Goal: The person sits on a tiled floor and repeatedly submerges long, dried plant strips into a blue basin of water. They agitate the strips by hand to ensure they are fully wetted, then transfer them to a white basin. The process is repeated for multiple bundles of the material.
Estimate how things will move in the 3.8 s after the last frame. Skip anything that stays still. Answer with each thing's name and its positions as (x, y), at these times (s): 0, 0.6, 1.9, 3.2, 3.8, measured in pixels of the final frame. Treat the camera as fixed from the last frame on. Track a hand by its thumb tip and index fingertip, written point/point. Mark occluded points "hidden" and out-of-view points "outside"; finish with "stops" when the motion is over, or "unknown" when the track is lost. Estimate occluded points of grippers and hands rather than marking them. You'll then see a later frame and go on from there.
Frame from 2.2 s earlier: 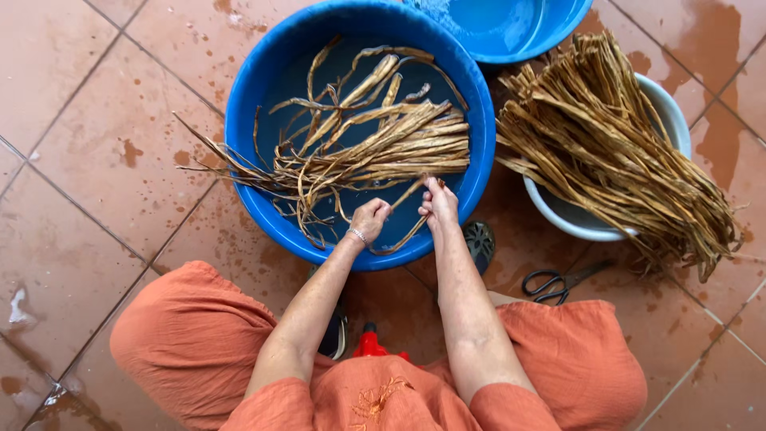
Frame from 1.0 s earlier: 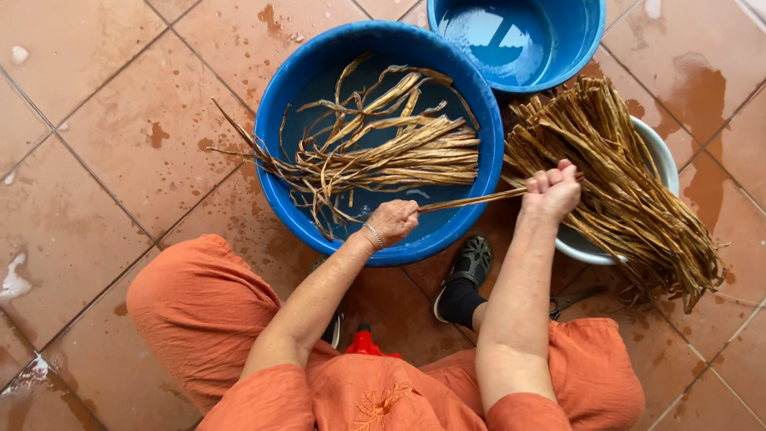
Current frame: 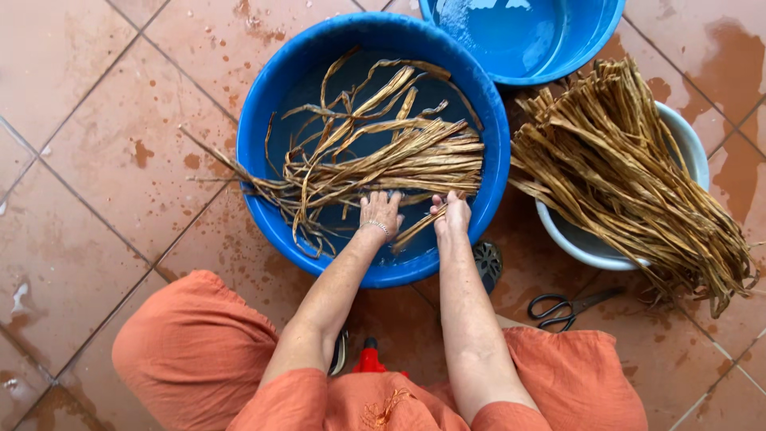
small bunch of tan plant strips: (419, 226) (419, 243) (432, 217) (448, 247) (426, 242)
left hand: (402, 216)/(399, 196) (399, 237)/(399, 240) (439, 197)/(438, 197) (353, 250)/(355, 235) (412, 215)/(410, 201)
right hand: (452, 188)/(448, 187) (437, 199)/(434, 200) (450, 183)/(434, 182) (510, 197)/(501, 201) (436, 194)/(434, 192)

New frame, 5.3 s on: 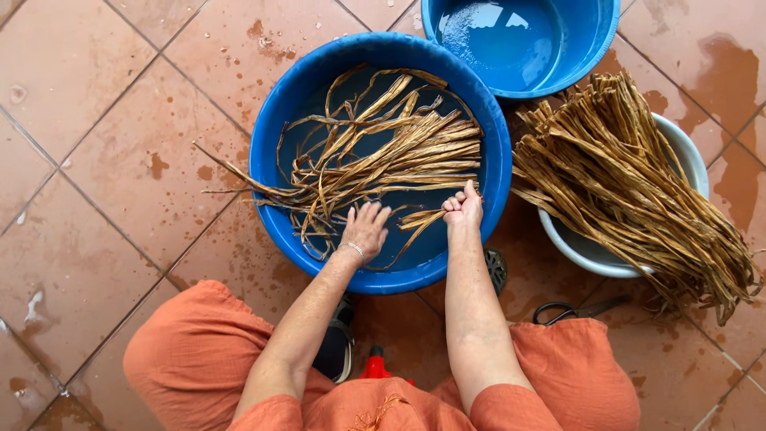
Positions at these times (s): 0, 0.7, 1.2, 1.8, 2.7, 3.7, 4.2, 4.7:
small bunch of tan plant strips: (421, 219) (437, 239) (453, 219) (461, 223) (419, 257) (462, 215) (458, 231) (414, 236)
left hand: (384, 235)/(386, 212) (430, 197)/(429, 198) (440, 225)/(436, 226) (369, 235)/(366, 234) (370, 239)/(368, 236) (449, 226)/(442, 226) (368, 250)/(364, 249) (397, 202)/(401, 186)
right hand: (471, 181)/(466, 196) (441, 187)/(436, 185) (500, 184)/(488, 186) (583, 192)/(571, 189) (430, 204)/(433, 204) (496, 190)/(484, 192) (571, 198)/(565, 199) (433, 196)/(430, 200)

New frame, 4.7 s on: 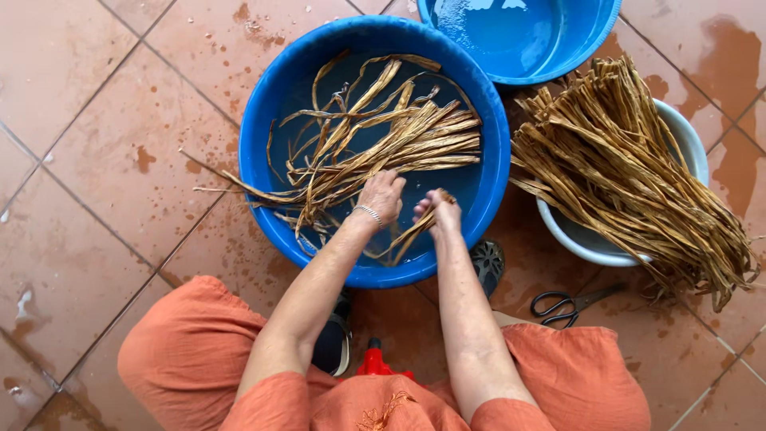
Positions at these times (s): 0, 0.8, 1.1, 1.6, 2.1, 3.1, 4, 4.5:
small bunch of tan plant strips: (413, 232) (417, 235) (418, 240) (421, 239) (439, 223) (409, 246) (415, 251) (448, 226)
loose pile of wet tan plant strips: (377, 146) (368, 151) (368, 151) (368, 151) (368, 151) (374, 158) stops
left hand: (395, 199)/(399, 182) (405, 213)/(407, 211) (397, 222)/(402, 220) (428, 203)/(429, 200) (414, 231)/(411, 231) (398, 199)/(402, 182) (415, 213)/(415, 209) (433, 236)/(428, 233)
right hand: (432, 192)/(429, 196) (447, 185)/(444, 181) (453, 189)/(450, 186) (434, 197)/(426, 193) (515, 185)/(503, 185) (435, 200)/(436, 203) (425, 201)/(424, 198) (490, 192)/(483, 193)

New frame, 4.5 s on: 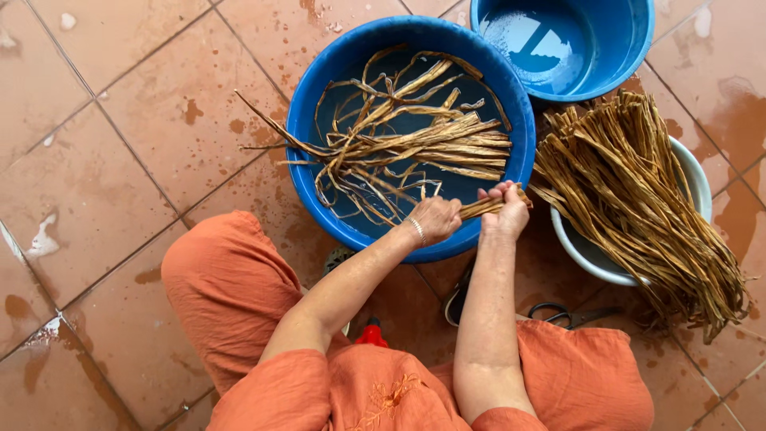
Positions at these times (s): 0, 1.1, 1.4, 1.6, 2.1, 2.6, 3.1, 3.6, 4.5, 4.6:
small bunch of tan plant strips: (470, 210) (436, 217) (423, 235) (433, 225) (441, 220) (459, 216) (483, 215) (432, 222) (445, 213) (445, 217)
loose pile of wet tan plant strips: (409, 144) (409, 144) (409, 144) (409, 144) (409, 144) (409, 144) (409, 144) (414, 138) (403, 126) (403, 126)
left hand: (457, 215)/(452, 213) (413, 222)/(424, 209) (390, 221)/(392, 217) (426, 183)/(426, 176) (462, 195)/(454, 199) (419, 216)/(416, 216) (364, 205)/(363, 204) (413, 183)/(416, 177) (460, 178)/(461, 170) (463, 177)/(461, 175)
right hand: (512, 186)/(506, 185) (484, 181)/(480, 189) (446, 192)/(447, 195) (459, 177)/(463, 181) (482, 176)/(471, 178) (570, 191)/(560, 189) (622, 199)/(613, 195) (469, 185)/(466, 187) (470, 169)/(465, 168) (470, 171)/(466, 167)

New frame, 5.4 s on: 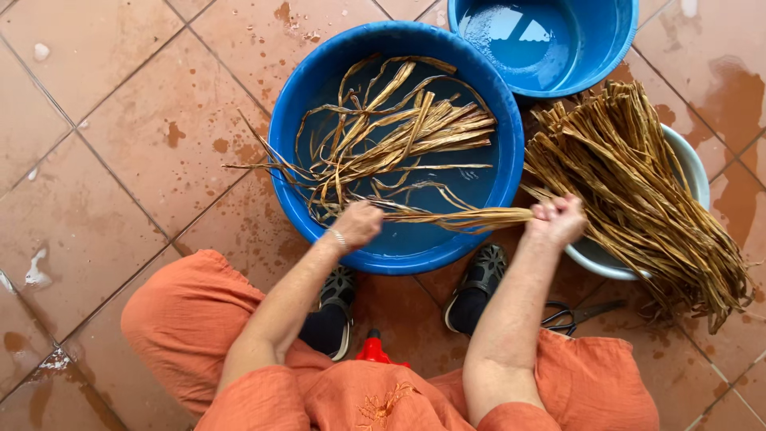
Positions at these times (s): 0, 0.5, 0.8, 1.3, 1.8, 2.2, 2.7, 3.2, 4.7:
small bunch of tan plant strips: (461, 218) (428, 224) (431, 208) (430, 224) (460, 218) (468, 216) (417, 238) (430, 231) (417, 233)
left hand: (372, 222)/(370, 222) (376, 203)/(382, 196) (394, 212)/(398, 214) (432, 186)/(434, 175) (420, 221)/(415, 223) (357, 227)/(354, 228) (397, 184)/(391, 178) (398, 149)/(389, 153) (430, 184)/(425, 186)
right hand: (580, 196)/(571, 194) (479, 178)/(478, 183) (470, 166)/(467, 166) (448, 170)/(449, 171) (551, 176)/(542, 179) (590, 182)/(581, 181) (419, 202)/(419, 207) (461, 178)/(459, 181) (445, 191)/(440, 190)

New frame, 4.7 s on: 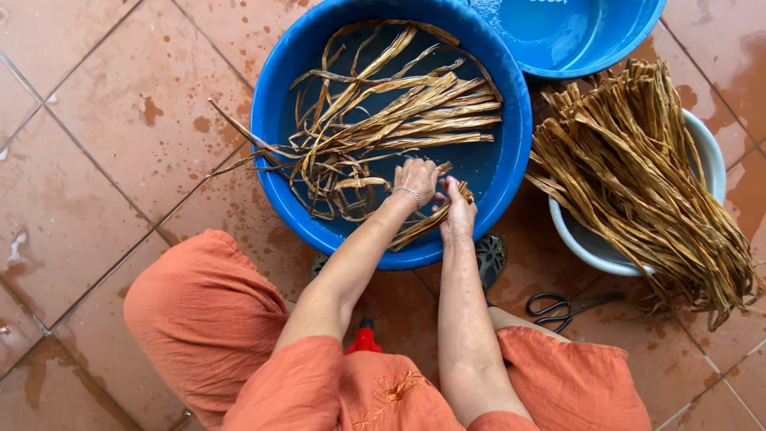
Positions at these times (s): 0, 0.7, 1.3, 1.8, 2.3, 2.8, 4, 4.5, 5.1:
small bunch of tan plant strips: (421, 225) (441, 208) (468, 192) (485, 186) (496, 176) (434, 201) (443, 195) (468, 188) (495, 197)
left hand: (436, 174)/(431, 176) (458, 186)/(452, 184) (433, 213)/(425, 214) (376, 207)/(375, 207) (386, 196)/(402, 166) (359, 203)/(360, 191) (460, 161)/(452, 168) (461, 196)/(455, 193) (415, 215)/(411, 215)
right hand: (452, 181)/(447, 180) (464, 168)/(459, 172) (563, 156)/(567, 156) (631, 158)/(629, 158) (598, 152)/(583, 154) (442, 171)/(449, 177) (469, 151)/(453, 148) (507, 153)/(497, 160) (619, 177)/(626, 180)

